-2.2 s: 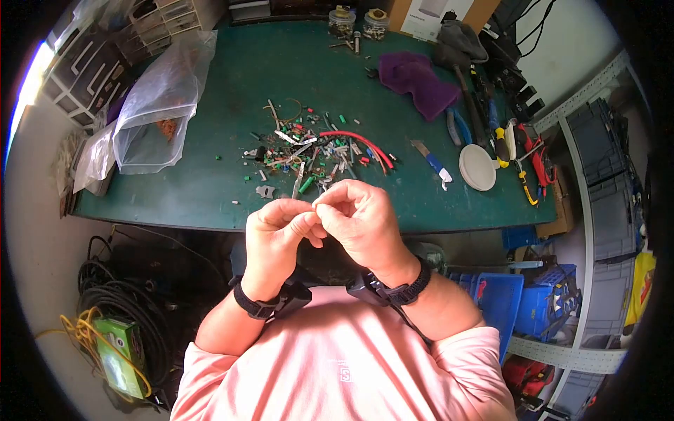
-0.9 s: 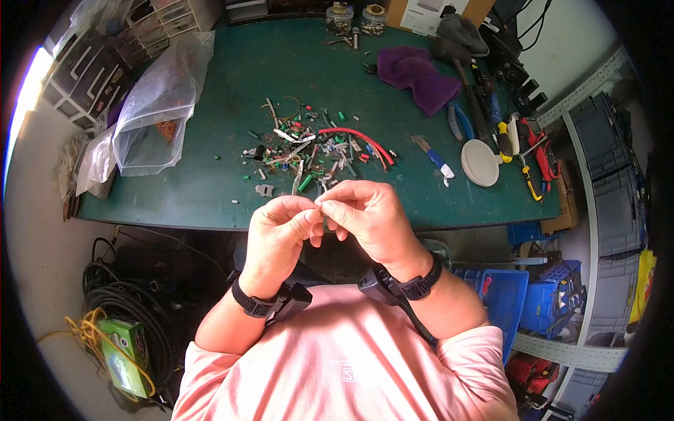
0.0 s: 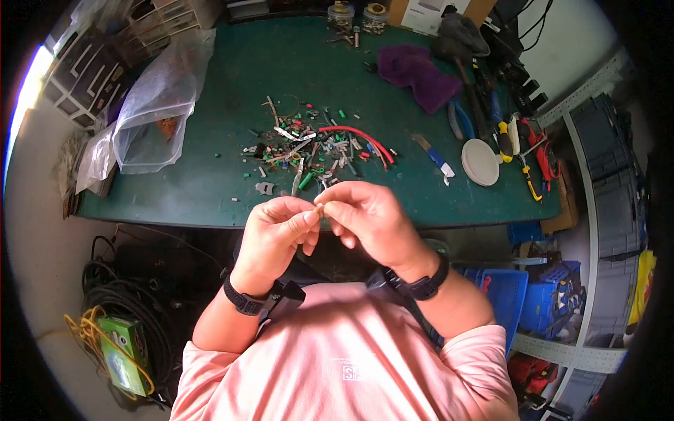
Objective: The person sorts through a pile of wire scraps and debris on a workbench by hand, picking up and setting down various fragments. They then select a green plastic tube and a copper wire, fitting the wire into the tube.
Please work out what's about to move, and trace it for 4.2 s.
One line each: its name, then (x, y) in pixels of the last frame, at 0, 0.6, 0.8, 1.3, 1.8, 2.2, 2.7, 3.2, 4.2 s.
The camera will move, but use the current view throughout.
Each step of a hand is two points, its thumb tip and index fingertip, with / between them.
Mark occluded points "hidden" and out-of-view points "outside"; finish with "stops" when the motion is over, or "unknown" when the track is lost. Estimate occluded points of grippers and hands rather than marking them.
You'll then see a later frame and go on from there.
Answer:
short copper wire bundle: (320, 209) (331, 224) (332, 224) (332, 224) (326, 234) (331, 244) (327, 237) (332, 239) (323, 218)
left hand: (313, 213)/(317, 214) (325, 226)/(326, 225) (326, 226)/(325, 224) (326, 223)/(326, 223) (318, 216)/(318, 218) (318, 229)/(319, 232) (310, 225)/(314, 225) (317, 227)/(321, 226) (307, 212)/(310, 211)
right hand: (327, 201)/(320, 202) (341, 229)/(343, 224) (340, 229)/(341, 224) (338, 228)/(338, 224) (335, 234)/(339, 232) (341, 237)/(341, 237) (344, 233)/(335, 226) (340, 240)/(335, 236) (341, 226)/(338, 215)

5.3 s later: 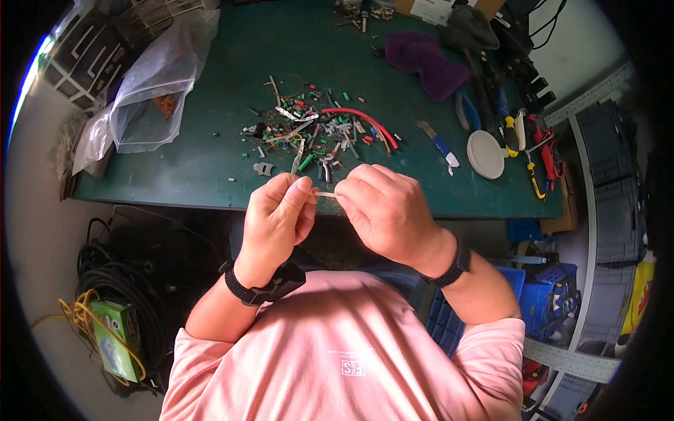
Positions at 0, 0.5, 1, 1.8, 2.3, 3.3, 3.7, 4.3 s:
short copper wire bundle: (314, 193) (303, 188) (303, 190) (327, 204) (328, 207) (333, 210) (321, 201) (319, 194)
grey insulation sleeve: (326, 195) (363, 158) stops
left hand: (304, 177)/(312, 199) (291, 174)/(301, 193) (289, 175)/(302, 201) (321, 196)/(315, 221) (322, 200)/(318, 223) (330, 210)/(326, 221) (316, 205)/(314, 216) (303, 187)/(310, 209)
right hand: (344, 199)/(349, 196) (378, 159)/(379, 159) (381, 154)/(383, 145) (330, 216)/(330, 203) (342, 215)/(341, 208) (341, 209)/(342, 207) (350, 197)/(348, 198) (344, 200)/(353, 175)

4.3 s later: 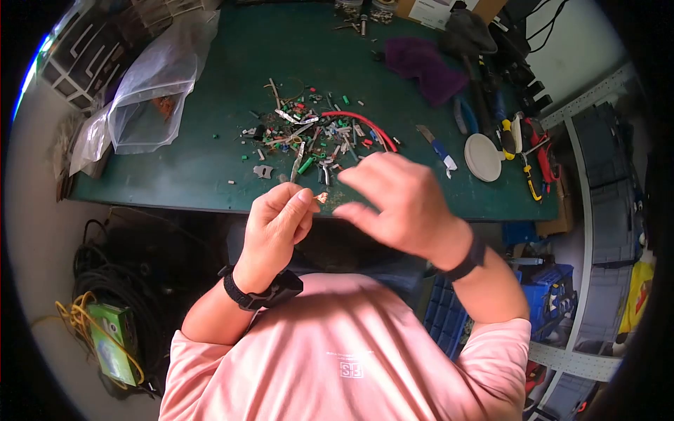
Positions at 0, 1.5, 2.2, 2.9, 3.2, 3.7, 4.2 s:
short copper wire bundle: (320, 197) (313, 219) (319, 210) (156, 162) (165, 162) hidden hidden
longer stranded copper wire: (383, 144) (381, 123) (373, 144) (364, 166) (358, 170) (341, 191) (339, 202)
left hand: (305, 190)/(311, 211) (302, 217)/(302, 222) (306, 209)/(311, 215) (146, 170)/(159, 164) (155, 175)/(167, 164) (147, 133)/(155, 121) (303, 170)/(320, 204)
right hand: (346, 203)/(355, 178) (399, 138)/(397, 134) (391, 151)/(394, 142) (383, 174)/(382, 168) (378, 186)/(379, 179) (370, 201)/(369, 195) (368, 207)/(360, 193)

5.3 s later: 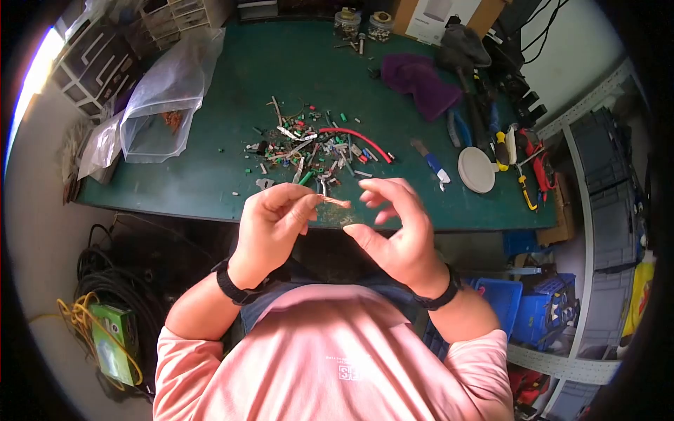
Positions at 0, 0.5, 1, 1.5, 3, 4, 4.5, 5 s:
longer stranded copper wire: (334, 201) (346, 220) (339, 220) (345, 216) (348, 236) (270, 223) (229, 170) (234, 169)
left hand: (315, 201)/(318, 203) (331, 226)/(333, 239) (329, 227)/(332, 219) (335, 232)/(343, 218) (332, 235)/(342, 242) (265, 231)/(264, 232) (225, 176)/(225, 177) (229, 178)/(228, 176)
right hand: (351, 223)/(359, 190) (369, 225)/(358, 202) (344, 218)/(333, 227) (346, 219)/(338, 219) (349, 239)/(346, 226) (396, 169)/(393, 160) (323, 124)/(321, 121) (305, 131)/(306, 126)

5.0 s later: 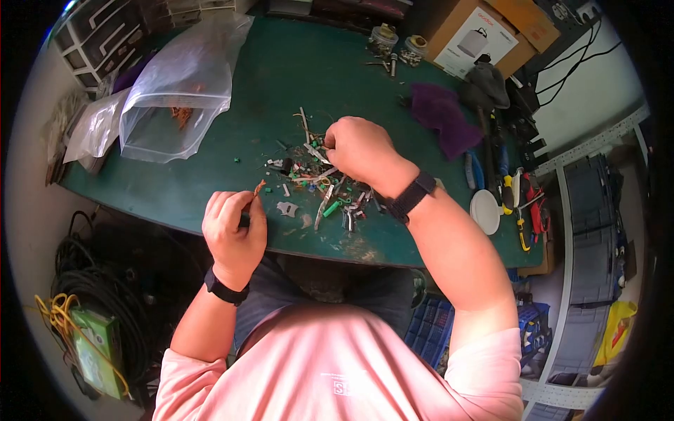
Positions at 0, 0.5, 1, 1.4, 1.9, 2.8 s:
longer stranded copper wire: (258, 189) (257, 188) (276, 193) (314, 213) (270, 199) (254, 190)
left hand: (251, 198)/(252, 197) (252, 198)/(252, 197) (271, 203)/(270, 203) (312, 223)/(314, 222) (273, 215)/(273, 210) (260, 207)/(261, 201)
right hand: (334, 153)/(334, 147) (336, 146)/(334, 142) (346, 179)/(343, 179) (328, 224)/(324, 220) (312, 202)/(311, 195) (322, 171)/(322, 169)

